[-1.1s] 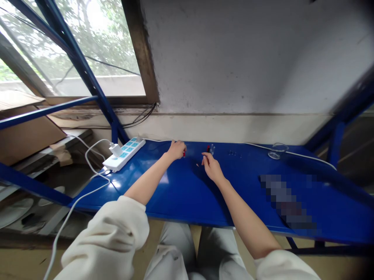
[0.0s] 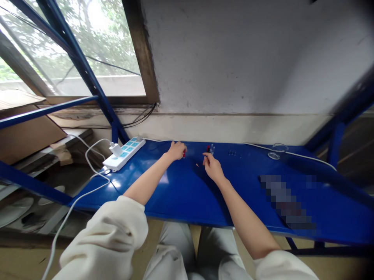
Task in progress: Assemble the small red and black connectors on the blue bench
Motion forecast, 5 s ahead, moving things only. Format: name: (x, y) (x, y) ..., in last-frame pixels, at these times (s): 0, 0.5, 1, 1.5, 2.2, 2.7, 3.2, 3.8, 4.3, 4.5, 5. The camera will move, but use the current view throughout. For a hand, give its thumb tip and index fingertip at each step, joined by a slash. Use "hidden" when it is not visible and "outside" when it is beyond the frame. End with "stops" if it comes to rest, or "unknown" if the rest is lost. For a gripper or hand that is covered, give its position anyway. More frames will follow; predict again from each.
black connector: hidden hidden (209, 150) (203, 153) (200, 160) (197, 158) (196, 156) (197, 156) (201, 157) stops
left hand: (182, 153)/(186, 153) (203, 152)/(208, 145) (203, 156)/(210, 147) (204, 154)/(204, 152) (199, 161)/(197, 160) (195, 158)/(193, 157) (193, 157)/(191, 157) (193, 156)/(193, 155) (198, 158)/(196, 156) (199, 158)/(197, 157) (202, 156)/(200, 155)
right hand: (206, 158)/(203, 154) (213, 161)/(212, 154) (212, 163)/(212, 156) (208, 162)/(211, 156) (208, 158)/(210, 153) (208, 157)/(207, 157) (212, 153)/(211, 155) (211, 153)/(210, 155) (208, 154)/(207, 155) stops

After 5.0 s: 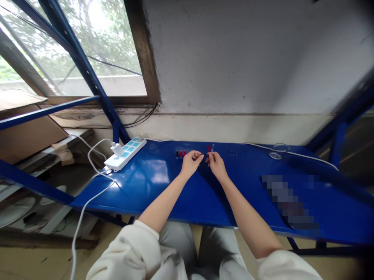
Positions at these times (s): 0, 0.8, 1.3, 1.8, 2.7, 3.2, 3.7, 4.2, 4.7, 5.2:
black connector: (205, 156) (189, 153) stops
red connector: (209, 148) (209, 148) (209, 148) (209, 148) (208, 156) (204, 160) (203, 158) (200, 155) stops
clear plastic sleeve: (213, 146) (213, 146) (213, 146) (213, 146) (213, 146) (213, 146) (211, 146) (208, 152) stops
left hand: (203, 156)/(202, 155) (189, 152)/(189, 151) (189, 152)/(189, 149) (205, 154)/(209, 142) (205, 156)/(207, 156) (201, 161)/(200, 161) (200, 160)/(199, 159) (197, 158)/(195, 157) stops
right hand: (210, 154)/(207, 154) (207, 158)/(204, 154) (208, 158)/(205, 154) (213, 161)/(215, 153) (211, 160)/(213, 155) (208, 156)/(210, 151) (210, 156)/(209, 153) (215, 150)/(214, 153) stops

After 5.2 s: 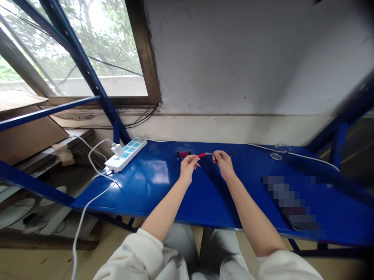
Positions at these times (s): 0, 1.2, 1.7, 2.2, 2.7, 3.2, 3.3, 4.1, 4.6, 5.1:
clear plastic sleeve: (209, 154) (200, 157) (199, 154) (197, 152) (196, 150) (196, 150) (196, 150) hidden hidden hidden
left hand: (198, 157)/(197, 157) (200, 159)/(200, 155) (185, 154)/(185, 155) (192, 156)/(194, 158) (204, 164)/(203, 168) (203, 164)/(204, 169) (202, 164)/(203, 169) (198, 162)/(197, 156) (198, 158)/(195, 147) (200, 158)/(202, 155)
right hand: (215, 152)/(214, 154) (201, 164)/(202, 164) (196, 159)/(196, 159) (198, 161)/(199, 158) (208, 164)/(206, 165) (208, 164)/(206, 165) (208, 164)/(205, 165) (208, 164)/(205, 165) (207, 165)/(205, 166) (210, 156)/(207, 164)

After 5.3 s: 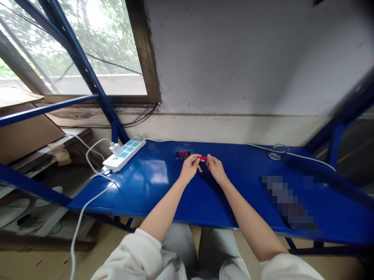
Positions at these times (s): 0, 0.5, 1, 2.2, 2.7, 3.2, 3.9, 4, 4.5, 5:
black connector: (189, 153) (189, 153) (189, 153) (189, 153) (189, 153) (189, 153) (189, 153) (190, 153) (195, 155) (201, 156)
red connector: (203, 159) (193, 154) (199, 162) (209, 159) (214, 149) (211, 148) stops
clear plastic sleeve: hidden (204, 155) (197, 156) hidden hidden hidden (214, 148) stops
left hand: (200, 159)/(201, 157) (189, 153)/(192, 158) (198, 157)/(198, 160) (201, 163)/(201, 162) (201, 165)/(203, 168) (203, 166)/(205, 168) (195, 162)/(192, 150) (193, 162)/(188, 147) (192, 160)/(188, 148) (195, 157)/(196, 154)
right hand: (210, 156)/(209, 165) (212, 154)/(209, 161) (202, 161)/(200, 162) (208, 160)/(210, 162) (211, 150)/(212, 150) (212, 152)/(212, 151) (214, 155)/(215, 152) (211, 156)/(212, 155) (203, 163)/(200, 162) (207, 156)/(206, 161)

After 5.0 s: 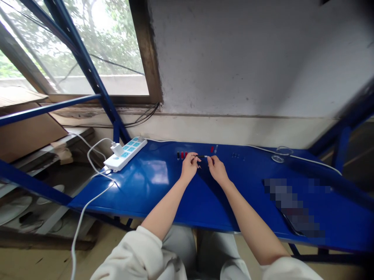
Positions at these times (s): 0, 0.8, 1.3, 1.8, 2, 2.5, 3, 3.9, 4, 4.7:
black connector: (202, 157) (204, 159) (202, 160) (196, 157) (197, 160) (199, 164) (200, 163) (214, 154) (215, 155) (212, 154)
clear plastic sleeve: hidden hidden hidden (206, 157) (205, 153) (200, 158) hidden hidden hidden (216, 156)
left hand: (196, 158)/(198, 155) (199, 160)/(201, 162) (196, 156)/(198, 165) (191, 154)/(194, 159) (197, 156)/(197, 160) (199, 157)/(198, 162) (199, 159)/(199, 161) (202, 169)/(203, 168) stops
right hand: (209, 158)/(207, 162) (211, 156)/(210, 166) (209, 157)/(210, 167) (215, 154)/(214, 165) (212, 154)/(209, 160) (200, 164)/(200, 164) (201, 166)/(203, 168) (212, 155)/(213, 157) (212, 155)/(213, 157) (214, 156)/(216, 158)

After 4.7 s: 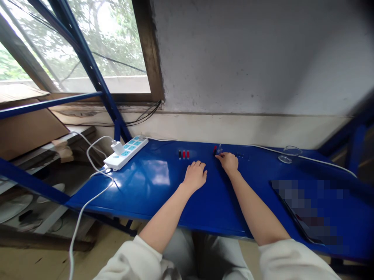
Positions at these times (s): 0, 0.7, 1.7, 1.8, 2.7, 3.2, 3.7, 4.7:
red connector: (188, 155) (188, 155) hidden hidden (188, 162) (206, 158) (205, 160) (201, 160)
left hand: (206, 170)/(207, 166) (204, 169)/(204, 163) (197, 162)/(195, 151) (196, 161)/(195, 151) (185, 165)/(183, 161) (200, 160)/(203, 158) (199, 158)/(201, 164) (196, 156)/(196, 163)
right hand: (217, 155)/(219, 158) (219, 165)/(224, 166) (211, 164)/(214, 170) (211, 164)/(214, 170) (209, 164)/(212, 171) (214, 154)/(212, 163) (211, 156)/(210, 162) (209, 163)/(208, 162)

